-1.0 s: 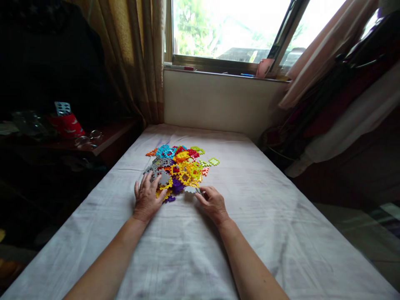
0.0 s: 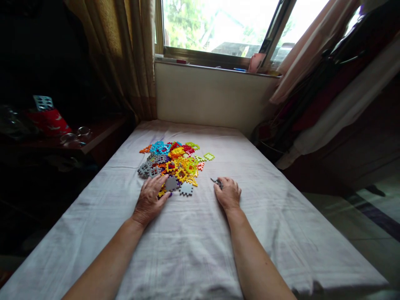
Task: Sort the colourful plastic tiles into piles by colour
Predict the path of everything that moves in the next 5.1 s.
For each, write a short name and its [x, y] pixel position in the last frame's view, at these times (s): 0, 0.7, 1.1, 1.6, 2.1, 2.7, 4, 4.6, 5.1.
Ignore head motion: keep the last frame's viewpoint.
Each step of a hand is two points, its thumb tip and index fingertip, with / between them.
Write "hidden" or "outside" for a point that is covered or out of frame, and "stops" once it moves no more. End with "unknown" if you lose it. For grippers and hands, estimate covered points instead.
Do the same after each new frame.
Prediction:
solid grey square tile: [171, 184] [183, 191] [195, 184] [220, 180] [220, 180] [220, 180] hidden hidden hidden
solid light grey tile: [186, 189] [186, 189] [186, 189] [186, 189] [188, 195] [227, 175] [216, 182] hidden hidden
grey open-centre tile: hidden hidden hidden hidden hidden [154, 174] [157, 175] [208, 178] [228, 180]
left hand: [167, 192]/[167, 177] [177, 198]/[180, 184] [179, 201]/[183, 184] [183, 205]/[187, 194] [180, 203]/[186, 198] [153, 182]/[149, 172] [154, 180]/[153, 180] [159, 184]/[158, 176] [149, 185]/[148, 183]
right hand: [217, 184]/[216, 179] [192, 189]/[189, 185] [203, 182]/[200, 180] [228, 178]/[226, 177] [188, 200]/[187, 192] [225, 179]/[229, 173] [213, 181]/[210, 176] [213, 179]/[211, 181] [236, 178]/[236, 178]

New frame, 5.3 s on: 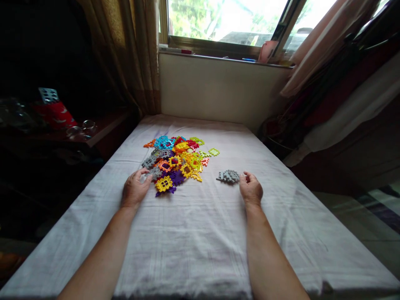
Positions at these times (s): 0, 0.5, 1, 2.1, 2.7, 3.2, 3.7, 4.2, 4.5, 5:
grey frame tile: [153, 174] [186, 183] [223, 170] [232, 175] [232, 175] hidden hidden hidden hidden hidden
grey window tile: hidden [153, 176] [155, 175] [154, 165] [191, 185] [236, 175] [234, 175] [234, 175] hidden hidden
grey window tile: hidden hidden hidden hidden [150, 163] [150, 163] [149, 163] [157, 167] [192, 184] [203, 181]
left hand: [149, 176]/[148, 172] [180, 186]/[181, 180] [159, 176]/[157, 169] [154, 175]/[148, 166] [186, 193]/[188, 178] [149, 168]/[140, 160] [149, 168]/[144, 162] [158, 175]/[151, 163] [186, 192]/[187, 176] [188, 195]/[189, 178]
right hand: [241, 175]/[242, 173] [204, 180]/[202, 173] [230, 171]/[229, 168] [244, 173]/[241, 171] [196, 184]/[194, 180] [246, 173]/[243, 173] [243, 176]/[241, 175] [247, 175]/[244, 174] [223, 174]/[220, 176] [208, 180]/[206, 176]

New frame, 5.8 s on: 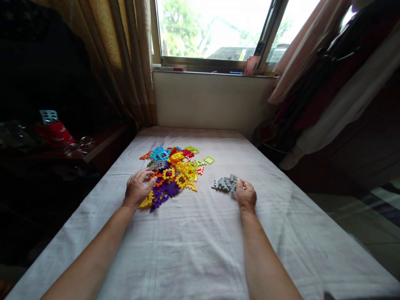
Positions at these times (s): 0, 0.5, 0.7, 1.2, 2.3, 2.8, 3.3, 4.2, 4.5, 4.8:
grey patterned tile: [160, 165] [157, 167] [157, 166] [155, 167] [229, 181] [232, 182] [232, 182] hidden hidden hidden
solid grey square tile: hidden hidden hidden hidden [145, 177] [138, 178] [192, 193] [235, 182] stops
solid grey gear-shaped tile: hidden hidden hidden hidden hidden hidden hidden [154, 167] [153, 167] [145, 165]
left hand: [156, 178]/[154, 176] [151, 170]/[149, 167] [152, 171]/[150, 170] [151, 171]/[150, 172] [152, 175]/[151, 171] [141, 181]/[134, 174] [188, 200]/[187, 183] [150, 173]/[151, 165] [149, 170]/[150, 167] [140, 164]/[140, 165]
right hand: [240, 181]/[236, 181] [245, 179]/[240, 179] [245, 179]/[240, 180] [246, 178]/[240, 178] [235, 180]/[234, 177] [240, 181]/[238, 178] [202, 190]/[200, 184] [242, 180]/[241, 179] stops

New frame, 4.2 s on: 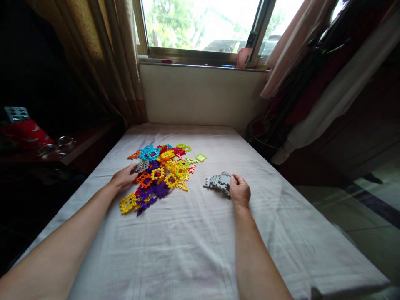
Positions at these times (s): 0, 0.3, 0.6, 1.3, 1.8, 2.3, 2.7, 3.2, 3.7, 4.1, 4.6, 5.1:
solid grey gear-shaped tile: [141, 167] [140, 166] [130, 165] [192, 184] [230, 178] [231, 178] [231, 178] [231, 178] hidden hidden hidden hidden
grey window tile: hidden hidden [136, 176] [136, 176] [134, 175] [129, 177] [169, 185] [195, 187] [226, 180] hidden hidden hidden
pile of grey tiles: [219, 183] [219, 183] [219, 183] [219, 183] [219, 183] [219, 183] [219, 183] [219, 183] [221, 184] [224, 178] [227, 171] [230, 172]
left hand: [137, 173]/[138, 165] [136, 170]/[138, 166] [125, 164]/[125, 165] [177, 183]/[178, 183] [137, 178]/[135, 171] [133, 175]/[131, 173] [172, 181]/[172, 175] [185, 189]/[182, 177] [167, 197]/[173, 189] [146, 191]/[150, 184] [120, 183]/[121, 178] [119, 183]/[121, 179]
right hand: [233, 177]/[231, 176] [233, 178]/[232, 176] [235, 177]/[234, 174] [200, 182]/[196, 180] [238, 176]/[236, 176] [236, 177]/[235, 176] [220, 177]/[216, 175] [202, 183]/[200, 182] [232, 177]/[233, 175] [208, 180]/[214, 173] [213, 170]/[218, 165] [179, 145]/[186, 144]

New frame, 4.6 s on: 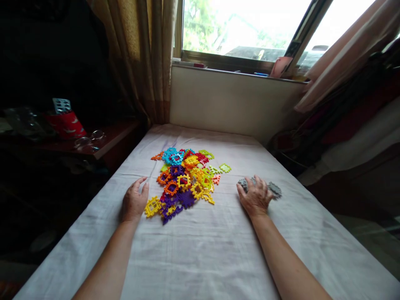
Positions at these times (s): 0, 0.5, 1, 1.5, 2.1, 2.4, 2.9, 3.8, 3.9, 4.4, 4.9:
heap of multicoloured tiles: [184, 180] [185, 182] [184, 187] [177, 194] [183, 192] [181, 193] [182, 191] [183, 188] stops
light blue ring tile: hidden [181, 149] [181, 149] [181, 149] [181, 149] [182, 150] [190, 166] stops
yellow frame tile: hidden hidden hidden hidden hidden hidden hidden [205, 194] [207, 195] [217, 198] [247, 201]
left hand: [146, 184]/[146, 179] [146, 184]/[146, 180] [147, 184]/[148, 180] [148, 185]/[144, 177] [154, 187]/[148, 176] [152, 187]/[149, 176] [155, 186]/[158, 189] [196, 223]/[201, 214] [199, 227]/[204, 216] [197, 224]/[203, 215] [196, 224]/[202, 215]
right hand: [241, 184]/[246, 179] [203, 151]/[209, 150] [182, 166]/[181, 163] [159, 156]/[163, 147] [172, 167]/[170, 165] [179, 155]/[181, 149] unknown

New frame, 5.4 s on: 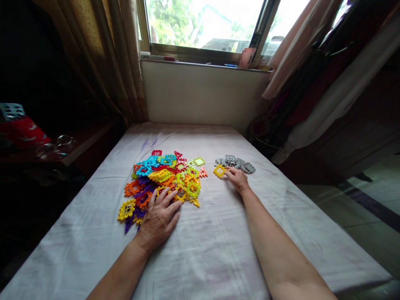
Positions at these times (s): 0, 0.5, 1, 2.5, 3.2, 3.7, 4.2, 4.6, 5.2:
yellow frame tile: [220, 171] [215, 184] hidden [216, 185] stops
yellow frame tile: hidden [192, 186] [193, 186] [208, 177] [217, 181] [217, 181] hidden hidden hidden
small yellow tile: [194, 201] [194, 201] [194, 201] [194, 201] [191, 198] [210, 186] [214, 182] stops
left hand: [177, 213]/[182, 204] [177, 213]/[182, 205] [177, 213]/[182, 205] [169, 209]/[170, 210] [160, 206]/[158, 209] [159, 209]/[162, 200] [162, 211]/[168, 198] [138, 194]/[142, 192] [137, 197]/[131, 193]
right hand: [225, 172]/[224, 175] [221, 183]/[221, 187] [197, 193]/[199, 188] [209, 184]/[210, 179] [192, 204]/[198, 204] [213, 192]/[215, 192] [209, 187]/[210, 186] [171, 215]/[170, 205] [171, 213]/[170, 205]

